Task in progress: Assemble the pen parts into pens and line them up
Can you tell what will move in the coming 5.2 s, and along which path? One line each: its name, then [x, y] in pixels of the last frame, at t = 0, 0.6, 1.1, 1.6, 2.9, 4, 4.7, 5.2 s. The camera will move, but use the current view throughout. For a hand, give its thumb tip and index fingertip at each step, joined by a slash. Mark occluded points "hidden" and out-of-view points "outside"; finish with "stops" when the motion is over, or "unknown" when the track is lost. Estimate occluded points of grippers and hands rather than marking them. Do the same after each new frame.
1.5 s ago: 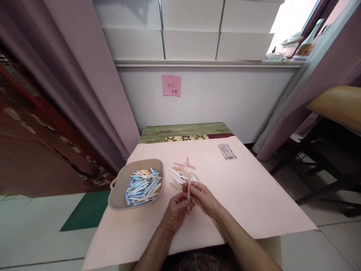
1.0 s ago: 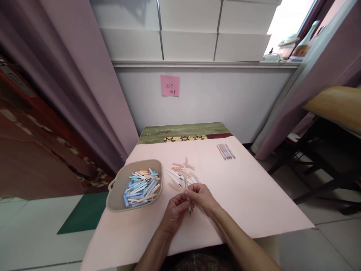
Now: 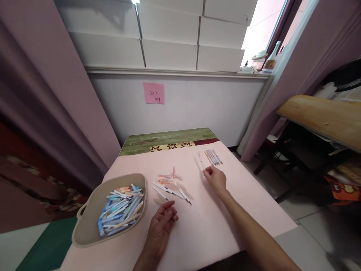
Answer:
pale pink pen: [201, 163] [208, 157] [203, 161] stops
white pen refill: [185, 196] [185, 196] [185, 196] [181, 194] [202, 174] [201, 190] [193, 214] [199, 214]
translucent pen grip section: hidden hidden hidden hidden hidden [179, 202] [164, 208] [176, 224]
left hand: [171, 211]/[173, 203] [171, 209]/[172, 202] [161, 206]/[164, 229] [163, 211]/[166, 230] [188, 186]/[190, 190] [176, 206]/[172, 203] [162, 209]/[160, 208] [171, 224]/[170, 226]
right hand: [205, 172]/[205, 173] [212, 163]/[211, 164] [186, 185]/[185, 186] [187, 200]/[187, 201] [202, 180]/[200, 179] [197, 192]/[195, 193] [196, 218]/[192, 217] [198, 213]/[199, 216]

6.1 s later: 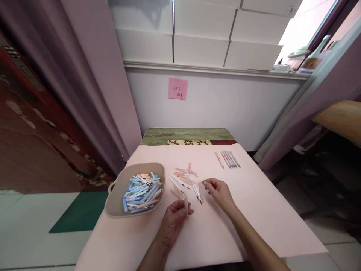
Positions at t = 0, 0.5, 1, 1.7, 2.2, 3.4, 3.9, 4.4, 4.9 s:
white pen refill: [186, 198] [186, 196] [185, 196] [195, 194] [208, 204] hidden hidden hidden hidden
translucent pen grip section: [187, 207] [186, 206] [186, 205] [194, 205] [205, 211] [217, 232] [215, 229] [212, 225] [211, 223]
pink patterned pen barrel: hidden hidden [193, 172] [214, 182] [222, 185] [215, 190] [214, 190] [211, 189] [210, 189]
left hand: [188, 210]/[188, 206] [187, 208]/[187, 202] [186, 208]/[186, 202] [194, 210]/[194, 207] [206, 218]/[203, 215] [217, 224]/[219, 222] [216, 221]/[217, 221] [214, 219]/[215, 218] [212, 215]/[214, 217]
right hand: [205, 183]/[203, 187] [202, 193]/[202, 195] [197, 174]/[198, 174] [223, 178]/[219, 177] [228, 180]/[222, 179] [212, 203]/[212, 206] [215, 202]/[203, 200] [214, 199]/[205, 200] [212, 197]/[203, 197]

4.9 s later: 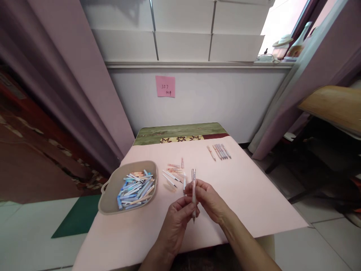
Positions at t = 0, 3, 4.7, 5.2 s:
translucent pen grip section: [194, 210] hidden [216, 157] [216, 157]
pink patterned pen barrel: [193, 180] [212, 149] stops
white pen refill: hidden [171, 173] [165, 174] [201, 163]
left hand: [195, 203]/[197, 204] [188, 206]/[191, 211] [172, 204]/[175, 201] [171, 197]/[174, 191]
right hand: [195, 186]/[188, 188] [214, 154]/[217, 156] [170, 178]/[171, 176] [200, 170]/[201, 172]

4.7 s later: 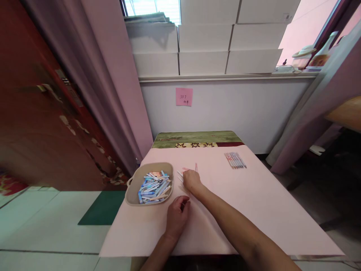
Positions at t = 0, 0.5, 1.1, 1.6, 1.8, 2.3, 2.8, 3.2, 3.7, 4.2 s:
white pen refill: [182, 175] [216, 168] [221, 167] [223, 169] [224, 169] [223, 169] [223, 170] [222, 172] [230, 175] [222, 179]
translucent pen grip section: hidden hidden hidden hidden hidden hidden hidden [196, 183] [202, 187] [201, 190]
left hand: [188, 203]/[190, 201] [186, 197]/[189, 192] [201, 179]/[204, 182] [193, 184]/[196, 187] [196, 186]/[197, 187] [188, 180]/[190, 180] [195, 179]/[198, 184] [199, 183]/[197, 185] [205, 188]/[199, 185] [207, 193]/[201, 188]
right hand: [185, 180]/[186, 178] [215, 175]/[215, 177] [219, 173]/[217, 172] [220, 173]/[219, 172] [221, 172]/[219, 173] [220, 172]/[219, 173] [221, 172]/[220, 174] [220, 172]/[219, 172] [230, 176]/[227, 178] [222, 179]/[219, 182]

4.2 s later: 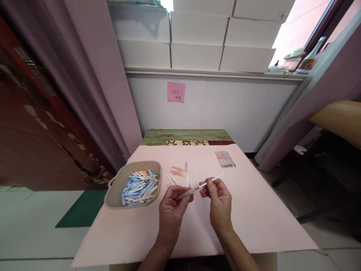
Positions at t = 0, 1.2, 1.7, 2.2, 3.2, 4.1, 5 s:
white pen refill: [209, 182] [178, 202] [178, 203] [177, 200] [178, 200] [180, 199] [197, 203]
translucent pen grip section: [187, 193] [179, 212] [178, 214] [177, 211] [178, 211] [178, 208] [192, 212]
pink patterned pen barrel: [178, 168] [178, 168] [178, 168] [178, 168] [177, 169] [206, 174] [206, 192]
left hand: [192, 197]/[187, 191] [179, 205]/[181, 201] [178, 207]/[180, 204] [177, 203]/[180, 196] [178, 203]/[179, 199] [180, 205]/[180, 200] [197, 216]/[195, 212]
right hand: [209, 182]/[206, 185] [189, 185]/[187, 187] [186, 182]/[186, 183] [196, 174]/[194, 177] [183, 168]/[182, 169] [210, 175]/[210, 176] [211, 183]/[209, 180]

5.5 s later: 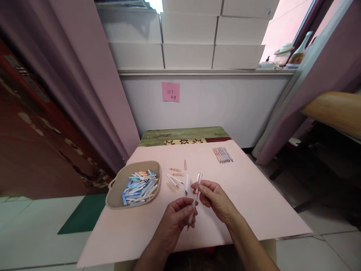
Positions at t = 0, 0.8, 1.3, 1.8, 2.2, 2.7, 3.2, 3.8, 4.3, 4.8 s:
translucent pen grip section: [191, 218] [190, 216] [190, 216] [189, 215] [189, 215] [188, 215] [182, 201] [204, 168] [210, 163] [214, 159]
pink patterned pen barrel: [199, 184] [190, 183] [192, 184] [190, 185] [190, 185] [188, 185] [174, 184] [200, 156] [213, 153] [210, 151]
left hand: [194, 206]/[196, 203] [191, 205]/[194, 201] [192, 205]/[194, 203] [192, 204]/[194, 202] [192, 206]/[194, 203] [191, 204]/[193, 202] [182, 194]/[182, 193] [181, 199]/[179, 196] [181, 202]/[182, 202] [180, 202]/[182, 203]
right hand: [198, 186]/[192, 187] [191, 191]/[185, 194] [189, 195]/[185, 193] [191, 188]/[183, 190] [191, 189]/[183, 192] [189, 193]/[182, 198] [187, 192]/[186, 193] [205, 171]/[207, 174] [218, 161]/[219, 162] [198, 168]/[197, 168]

